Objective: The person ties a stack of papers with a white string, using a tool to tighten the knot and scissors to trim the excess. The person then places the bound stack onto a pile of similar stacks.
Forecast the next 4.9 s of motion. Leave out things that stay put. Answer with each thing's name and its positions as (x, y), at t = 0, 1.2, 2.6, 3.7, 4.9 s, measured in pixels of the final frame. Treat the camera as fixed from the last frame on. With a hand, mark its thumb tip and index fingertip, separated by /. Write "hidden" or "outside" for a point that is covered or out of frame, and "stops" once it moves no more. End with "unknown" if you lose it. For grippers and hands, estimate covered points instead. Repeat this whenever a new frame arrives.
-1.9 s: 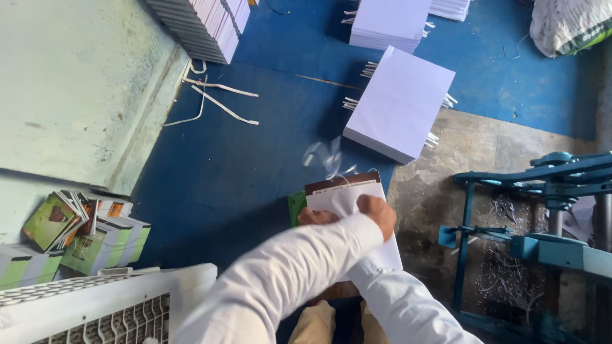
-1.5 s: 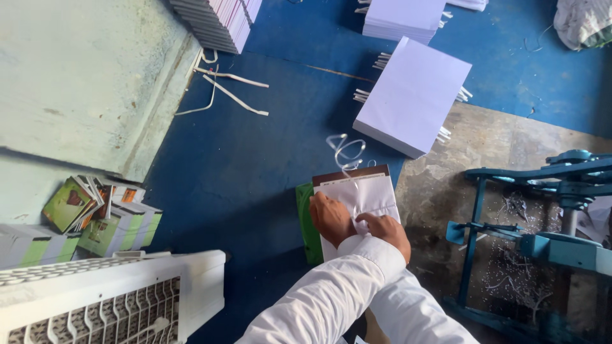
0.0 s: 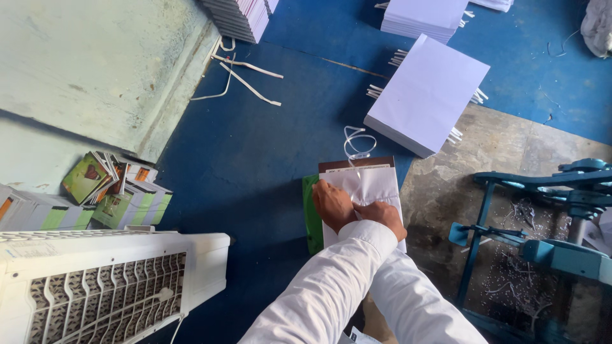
white string: (359, 174) (359, 188) (366, 198) stops
left hand: (398, 229)/(386, 218) (391, 231)/(382, 217) (383, 228)/(380, 223) (351, 211)/(350, 210) (354, 187)/(355, 186)
right hand: (314, 195)/(319, 195) (413, 254)/(416, 251) (373, 212)/(364, 210) (363, 214)/(363, 210) (366, 225)/(368, 229)

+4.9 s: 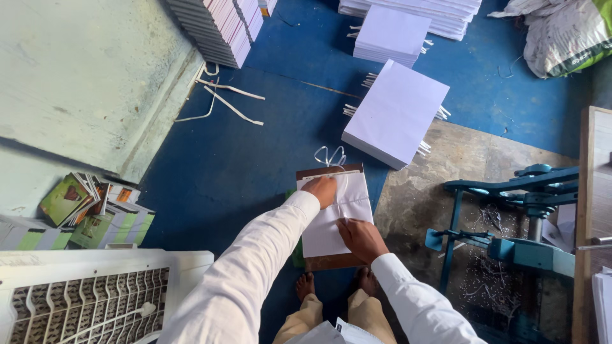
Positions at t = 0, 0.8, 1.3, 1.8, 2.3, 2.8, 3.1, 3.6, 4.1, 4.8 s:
white string: (338, 203) (345, 207) (380, 217) (359, 218) (344, 214) (345, 237) (340, 244) stops
left hand: (328, 192)/(330, 191) (337, 205)/(332, 205) (339, 205)/(332, 204) (339, 205)/(332, 203) (338, 204)/(332, 200) (333, 201)/(332, 202) (334, 207)/(330, 207) (333, 207)/(330, 203) (335, 212)/(332, 203) (347, 207)/(333, 216)
right hand: (339, 223)/(342, 227) (359, 214)/(349, 214) (446, 211)/(438, 216) (393, 229)/(404, 220) (345, 227)/(350, 225) (355, 261)/(354, 265) (348, 271)/(343, 279) (346, 275)/(342, 282) stops

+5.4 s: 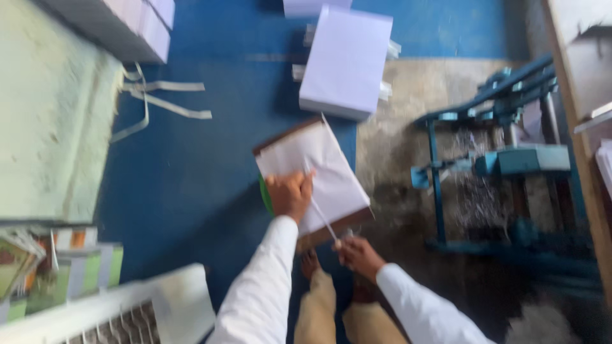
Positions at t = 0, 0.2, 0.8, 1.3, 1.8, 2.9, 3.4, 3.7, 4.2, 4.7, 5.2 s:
stack of brown-covered notebooks with white top sheet: (315, 183) (308, 185) (287, 195) (282, 194) (280, 194) (267, 189) (265, 185) (279, 181) (295, 176) (303, 181) (304, 182)
white string: (325, 220) (321, 229) (305, 251) (298, 170) (290, 178) (286, 134) (261, 133) (260, 127) (270, 119) (268, 109) (269, 122)
left hand: (315, 172)/(302, 191) (304, 174)/(292, 195) (266, 187)/(258, 208) (255, 190)/(249, 209) (252, 192)/(245, 211) (247, 193)/(239, 212) (259, 188)/(248, 206) (280, 179)/(272, 197) (298, 167)/(290, 187) (302, 167)/(296, 188) (301, 166)/(296, 185)
right hand: (340, 244)/(336, 251) (340, 246)/(337, 254) (330, 243)/(330, 250) (341, 221)/(340, 224) (345, 195)/(345, 197) (295, 132)/(299, 122) (268, 128)/(270, 120) (265, 115)/(267, 107) (279, 100)/(280, 90) (275, 70)/(276, 60) (267, 102)/(274, 100)

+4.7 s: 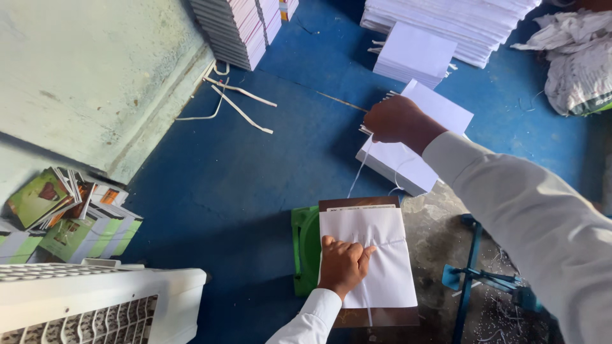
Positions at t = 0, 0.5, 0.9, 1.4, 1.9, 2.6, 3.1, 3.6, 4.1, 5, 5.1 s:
white string: (359, 175) (358, 189) (371, 213) (365, 251) (364, 255) (363, 253) (372, 250) (361, 253) (361, 251) (357, 247) (357, 247)
left hand: (372, 245)/(358, 262) (371, 244)/(357, 259) (374, 248)/(356, 256) (350, 245)/(369, 232) (359, 243)/(359, 245) (356, 242)/(357, 246) (360, 243)/(356, 246) (361, 244)/(358, 245) (366, 246)/(364, 240) (348, 248)/(353, 242) (347, 249)/(351, 240)
right hand: (378, 141)/(382, 132) (366, 173)/(371, 172) (377, 210)/(382, 215) (371, 250)/(371, 250) (365, 266)/(369, 263) (358, 264)/(367, 254) (359, 260)/(364, 254) (356, 257)/(358, 259) (351, 250)/(362, 255) (356, 251)/(357, 250) (356, 250)/(356, 249)

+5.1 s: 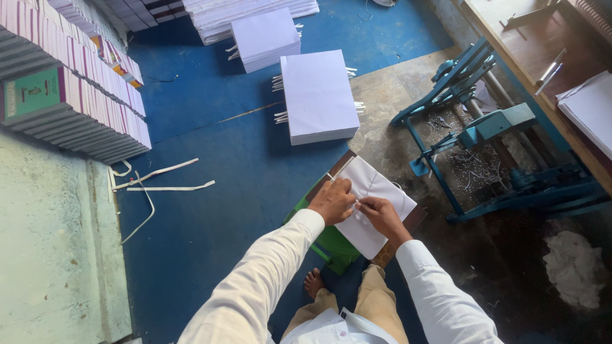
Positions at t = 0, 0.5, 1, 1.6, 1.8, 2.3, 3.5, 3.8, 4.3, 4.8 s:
white string: (356, 203) (358, 202) (359, 208) (366, 209) (367, 207) (363, 201) (356, 202) (353, 202) (354, 204) (365, 207)
left hand: (352, 210)/(349, 202) (356, 205)/(348, 206) (352, 189)/(350, 199) (363, 205)/(366, 206) (359, 206)/(357, 204) (353, 199)/(355, 199) (354, 187)/(356, 180) (344, 198)/(346, 195) (352, 207)/(346, 208) (354, 203)/(355, 210)
right hand: (357, 205)/(356, 205) (359, 206)/(358, 205) (365, 213)/(370, 209) (374, 215)/(369, 211) (373, 211)/(369, 207) (365, 209)/(361, 204) (359, 205)/(358, 203) (361, 207)/(357, 204) (359, 207)/(359, 205) (370, 213)/(374, 211)

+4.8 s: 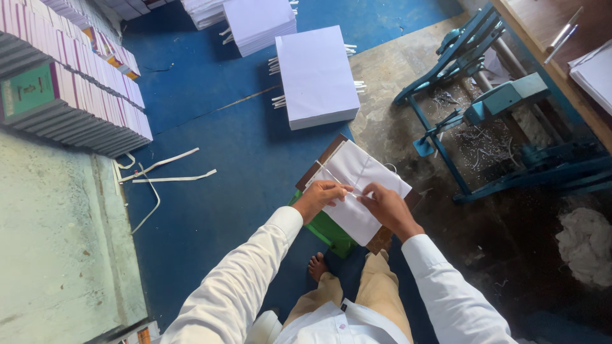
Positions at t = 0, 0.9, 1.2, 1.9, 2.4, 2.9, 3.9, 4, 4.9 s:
white string: (354, 194) (361, 195) (360, 195) (360, 190) (358, 180) (341, 174) (323, 188) (325, 189) (329, 174)
left hand: (342, 190)/(344, 197) (354, 181)/(346, 187) (353, 184)/(344, 188) (349, 173)/(339, 178) (341, 181)/(335, 188) (341, 189)/(350, 200) (374, 190)/(370, 192) stops
right hand: (359, 200)/(365, 198) (384, 165)/(389, 184) (380, 171)/(384, 190) (384, 172)/(390, 189) (372, 145)/(381, 159) (315, 137)/(327, 148) (284, 187)/(300, 188) (284, 185)/(300, 187) (336, 177)/(350, 175)

